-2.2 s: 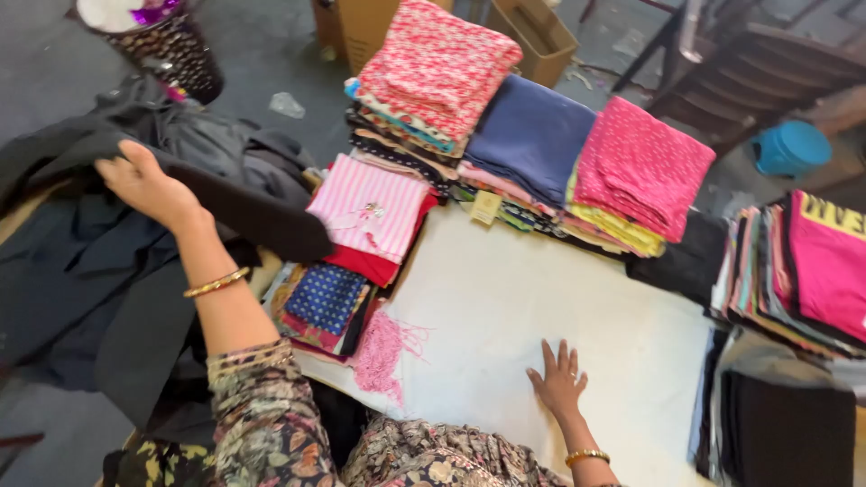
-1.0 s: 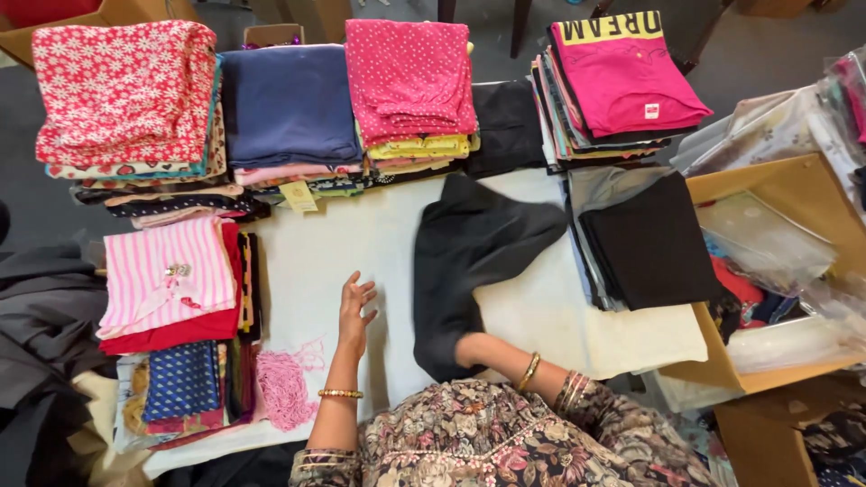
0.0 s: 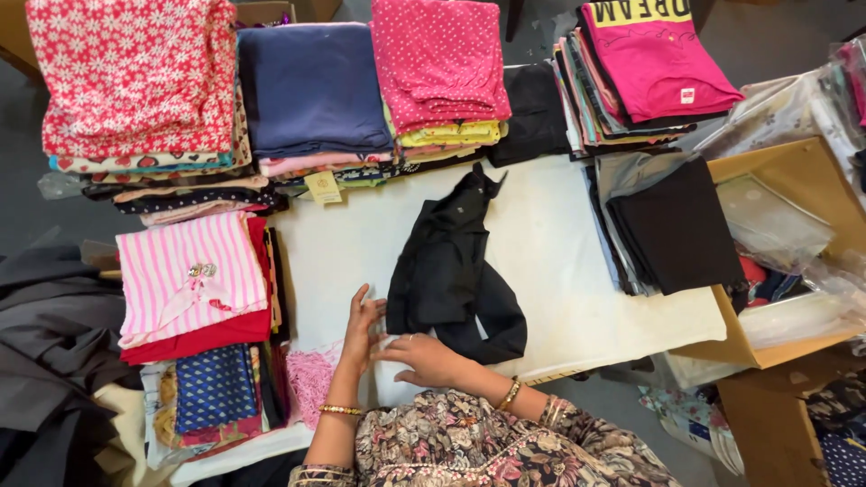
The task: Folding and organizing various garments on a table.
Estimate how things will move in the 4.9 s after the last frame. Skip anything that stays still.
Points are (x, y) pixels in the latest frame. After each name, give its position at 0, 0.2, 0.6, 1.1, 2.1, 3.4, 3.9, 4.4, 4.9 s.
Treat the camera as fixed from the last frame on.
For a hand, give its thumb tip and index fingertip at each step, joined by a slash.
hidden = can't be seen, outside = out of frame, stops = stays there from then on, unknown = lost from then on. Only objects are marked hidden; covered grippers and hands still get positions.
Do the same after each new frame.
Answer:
black trousers: (449, 271) (443, 264) (425, 294) (410, 297) (414, 299) (411, 345) (347, 344) (316, 393) (343, 324)
left hand: (361, 298)/(366, 286) (403, 326)/(392, 304) (364, 377)/(359, 360) (372, 270)/(340, 243) (407, 291)/(401, 291) (410, 335)/(402, 317) (313, 409)/(273, 423) outside (226, 356)/(191, 359)
right hand: (399, 375)/(377, 353) (423, 327)/(414, 314) (477, 265)/(478, 248) (460, 307)/(453, 295) (438, 340)/(428, 328) (440, 333)/(437, 288) (452, 348)/(450, 333) (437, 337)/(438, 319) (507, 225)/(501, 219)

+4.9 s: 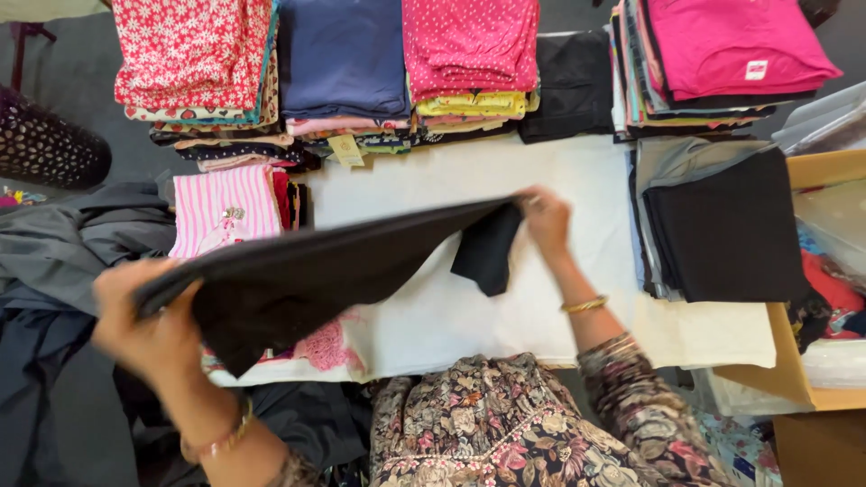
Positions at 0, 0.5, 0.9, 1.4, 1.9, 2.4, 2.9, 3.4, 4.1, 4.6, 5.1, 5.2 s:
black trousers: (332, 271) (430, 179) (448, 231) (441, 240) (435, 245) (435, 245) (435, 245) (435, 245) (435, 245) (450, 257) (487, 263) (484, 264)
left hand: (197, 271)/(169, 268) (311, 248)/(307, 234) (344, 304)/(346, 286) (334, 298)/(329, 288) (395, 280)/(378, 256) (380, 275)/(363, 254) (399, 228)/(390, 199) (431, 248)/(423, 215) (387, 281)/(375, 254) (438, 310)/(430, 279) (459, 299)/(448, 275) (481, 290)/(474, 268)
right hand: (524, 200)/(518, 193) (622, 201)/(614, 200) (567, 265)/(560, 255) (563, 284)/(556, 278) (429, 278)/(424, 245) (393, 257)/(388, 226) (424, 211)/(425, 181) (430, 209)/(430, 181) (476, 215)/(477, 190) (558, 207)/(555, 178) (716, 263)/(719, 250) (712, 280)/(712, 269)

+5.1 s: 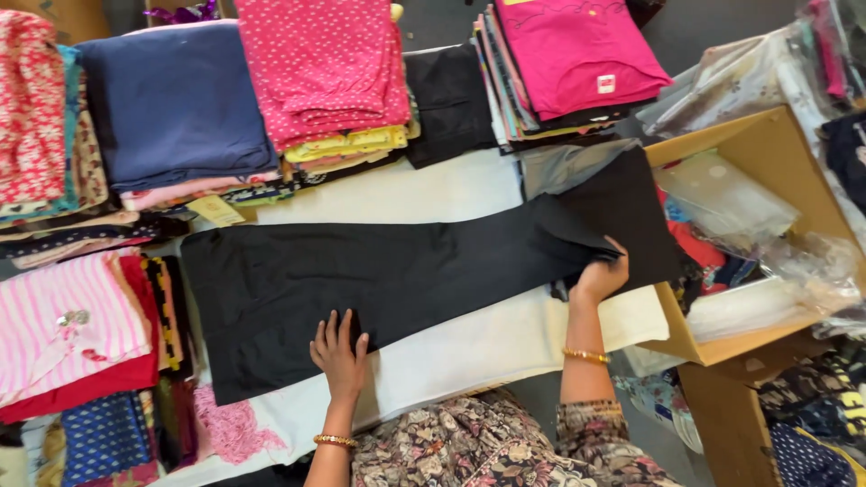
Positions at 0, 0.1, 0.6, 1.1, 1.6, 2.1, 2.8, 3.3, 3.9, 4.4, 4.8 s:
black trousers: (392, 284) (392, 283) (348, 291) (392, 283) (384, 278) (384, 278) (384, 278) (374, 282) (334, 294) (330, 291) (325, 290)
left hand: (368, 334)/(351, 311) (389, 320)/(376, 298) (440, 284)/(471, 287) (455, 278)/(434, 232) (365, 301)/(354, 275) (356, 303)/(343, 278) (357, 301)/(344, 277) (400, 294)/(399, 282) (365, 281)/(357, 270) (313, 303)/(302, 291) (360, 290)/(355, 264)
right hand: (601, 244)/(601, 232) (601, 259)/(599, 249) (502, 292)/(497, 277) (599, 243)/(604, 245) (426, 276)/(427, 253) (436, 247)/(451, 214) (480, 234)/(490, 215) (570, 242)/(581, 235) (425, 326)/(421, 299) (442, 270)/(457, 246) (387, 295)/(386, 265)

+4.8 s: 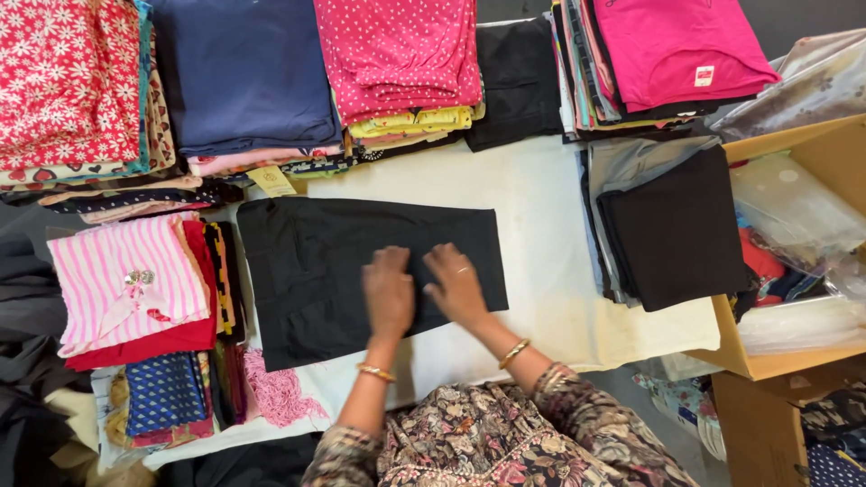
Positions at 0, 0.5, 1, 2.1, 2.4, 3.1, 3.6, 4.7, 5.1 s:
left hand: (408, 277)/(405, 250) (387, 268)/(371, 238) (401, 242)/(387, 213) (353, 291)/(334, 275) (355, 291)/(337, 261) (325, 314)/(311, 288) (323, 307)/(301, 283) (354, 276)/(339, 245) (304, 228)/(280, 203)
right hand: (432, 284)/(435, 253) (450, 259)/(459, 223) (443, 241)/(452, 211) (447, 241)/(460, 211) (463, 251)/(484, 225) (413, 293)/(413, 259) (455, 253)/(466, 220) (445, 239)/(457, 209) (448, 242)/(458, 212)

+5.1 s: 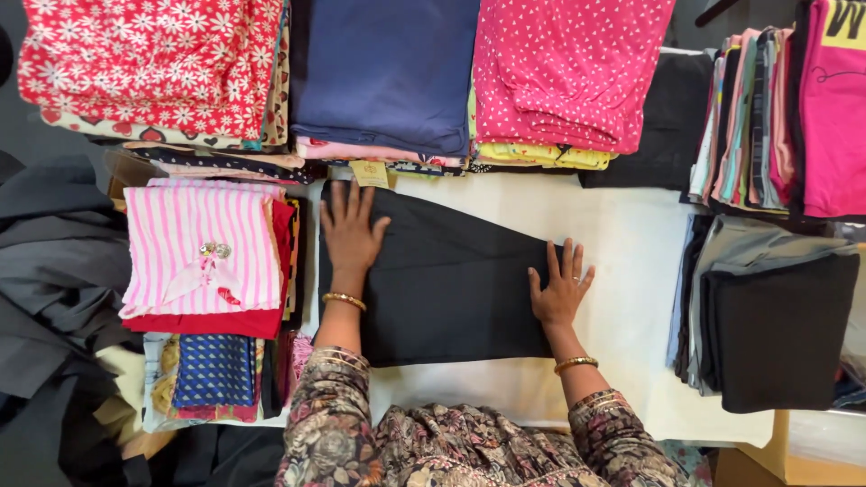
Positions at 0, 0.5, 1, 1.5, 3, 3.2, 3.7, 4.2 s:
black trousers: (433, 277) (433, 277) (430, 278) (526, 295) (481, 293) stops
left hand: (388, 216)/(369, 183) (409, 254)/(393, 220) (337, 330)/(303, 315) (421, 343)/(397, 321) (462, 318)/(463, 292) (521, 313)/(534, 290) (541, 246)/(556, 221) (430, 289)/(419, 262)
right hand: (531, 270)/(551, 242) (532, 268)/(552, 242) (529, 303)/(556, 283) (627, 314)/(640, 303) (486, 349)/(494, 318) stops

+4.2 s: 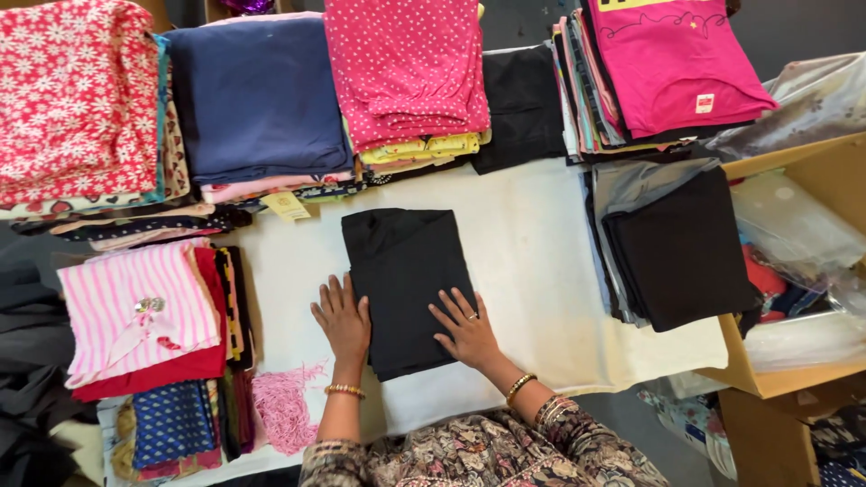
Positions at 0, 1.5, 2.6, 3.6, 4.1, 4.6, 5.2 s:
black trousers: (409, 288) (432, 306) (725, 210) (656, 243) (655, 231) (668, 226) (668, 226)
left hand: (367, 296)/(349, 274) (398, 304)/(397, 297) (704, 196)/(701, 173) (616, 213)/(599, 196) (623, 221)/(599, 173) (653, 213)/(657, 180) (646, 239)/(643, 197)
right hand: (436, 335)/(430, 305) (479, 329)/(479, 300) (747, 253)/(770, 221) (708, 206)/(706, 203) (692, 215)/(706, 200) (700, 217)/(740, 189) (639, 255)/(671, 229)

